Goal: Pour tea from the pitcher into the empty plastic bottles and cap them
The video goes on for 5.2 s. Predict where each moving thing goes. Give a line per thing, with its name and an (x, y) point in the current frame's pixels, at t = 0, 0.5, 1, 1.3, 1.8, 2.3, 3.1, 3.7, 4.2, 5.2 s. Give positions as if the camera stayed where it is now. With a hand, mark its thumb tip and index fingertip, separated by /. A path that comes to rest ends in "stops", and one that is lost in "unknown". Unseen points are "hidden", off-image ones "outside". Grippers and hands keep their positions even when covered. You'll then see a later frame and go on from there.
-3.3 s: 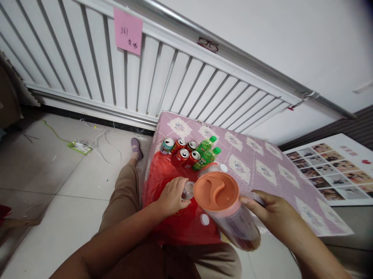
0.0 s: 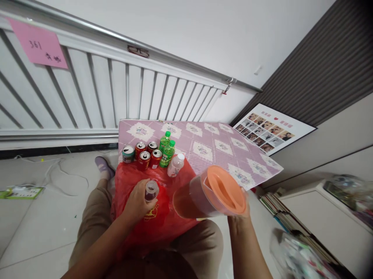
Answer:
clear pitcher with orange lid: hidden (196, 180) (191, 182) (190, 182) (187, 180) (188, 181) (189, 182) (190, 181) (189, 180) (187, 179)
left hand: (153, 196)/(150, 180) (153, 196)/(150, 180) (153, 196)/(150, 180) (153, 196)/(150, 180) (153, 196)/(150, 180) (153, 196)/(149, 179) (181, 215)/(171, 184) (194, 196)/(176, 168) stops

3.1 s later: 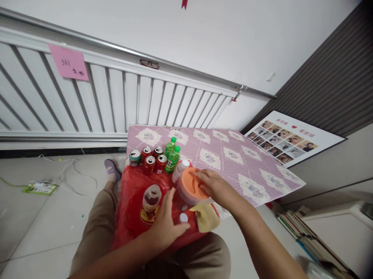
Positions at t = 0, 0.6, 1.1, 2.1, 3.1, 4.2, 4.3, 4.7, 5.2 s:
clear pitcher with orange lid: (192, 190) (193, 189) (192, 188) (190, 186) (184, 183) (188, 190) stops
white bottle cap: (184, 219) (184, 219) (184, 219) (184, 219) (184, 219) (184, 219) (184, 219) (182, 218) (169, 207)
left hand: (183, 224)/(173, 190) (197, 205)/(180, 174) (197, 204)/(179, 174) (199, 204)/(179, 173) (149, 210)/(142, 182) (153, 204)/(151, 185) stops
right hand: (202, 185)/(191, 176) (198, 187)/(191, 182) (195, 184)/(195, 184) (192, 179)/(197, 182) (192, 179)/(197, 183) (203, 204)/(203, 209) (191, 213)/(191, 215) (180, 219)/(183, 213) (167, 210)/(169, 199)

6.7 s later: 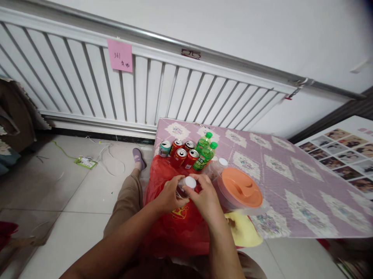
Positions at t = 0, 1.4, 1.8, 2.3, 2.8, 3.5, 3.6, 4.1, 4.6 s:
yellow cloth: (243, 229) (243, 229) (243, 229) (243, 229) (243, 229) (233, 217) (233, 217) (236, 221) (244, 225)
right hand: (185, 186)/(188, 177) (193, 186)/(193, 179) (189, 186)/(190, 176) (187, 187)/(189, 176) (195, 216)/(191, 211) (235, 224)/(238, 215) (237, 223)/(238, 215) (239, 220)/(234, 210) (244, 219)/(237, 215)

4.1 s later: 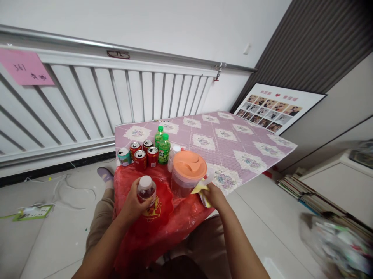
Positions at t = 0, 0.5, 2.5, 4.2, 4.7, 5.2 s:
yellow cloth: (202, 191) (207, 192) (133, 180) (132, 181) (135, 181) (156, 185)
left hand: (150, 195)/(143, 179) (149, 196)/(143, 178) (152, 193)/(149, 178) (145, 198)/(148, 186) (149, 190)/(146, 177) (150, 195)/(143, 177)
right hand: (203, 189)/(198, 183) (205, 187)/(201, 186) (145, 190)/(141, 169) (150, 192)/(140, 172) (150, 192)/(145, 172) (155, 190)/(163, 176)

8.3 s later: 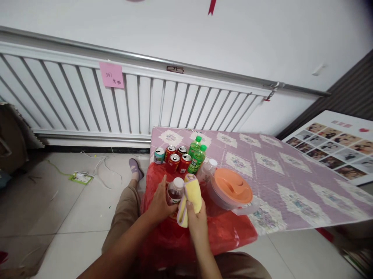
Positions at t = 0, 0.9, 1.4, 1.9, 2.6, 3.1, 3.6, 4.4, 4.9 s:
yellow cloth: (191, 198) (168, 202) (202, 197) (183, 188) (179, 173) (189, 187) (181, 184) (196, 190) (188, 188)
right hand: (189, 198)/(194, 192) (178, 216)/(174, 198) (199, 200)/(206, 188) (180, 195)/(190, 182) (180, 175)/(179, 167) (187, 187)/(191, 181) (176, 192)/(193, 178) (193, 191)/(201, 185) (183, 192)/(193, 183)

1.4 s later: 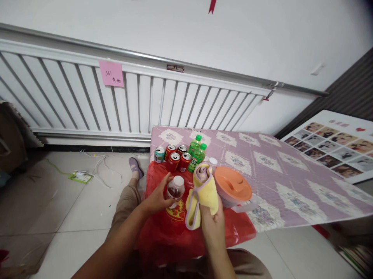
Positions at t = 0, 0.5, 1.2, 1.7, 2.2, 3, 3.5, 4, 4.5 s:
yellow cloth: (202, 195) (183, 187) (180, 172) (189, 185) (181, 183) (196, 189) (189, 186) (186, 185) (199, 195)
right hand: (200, 198)/(206, 186) (181, 193)/(191, 181) (181, 174)/(180, 166) (188, 186)/(191, 180) (177, 190)/(193, 176) (194, 189)/(201, 183) (184, 190)/(194, 181) (185, 190)/(194, 180) (194, 204)/(209, 187)

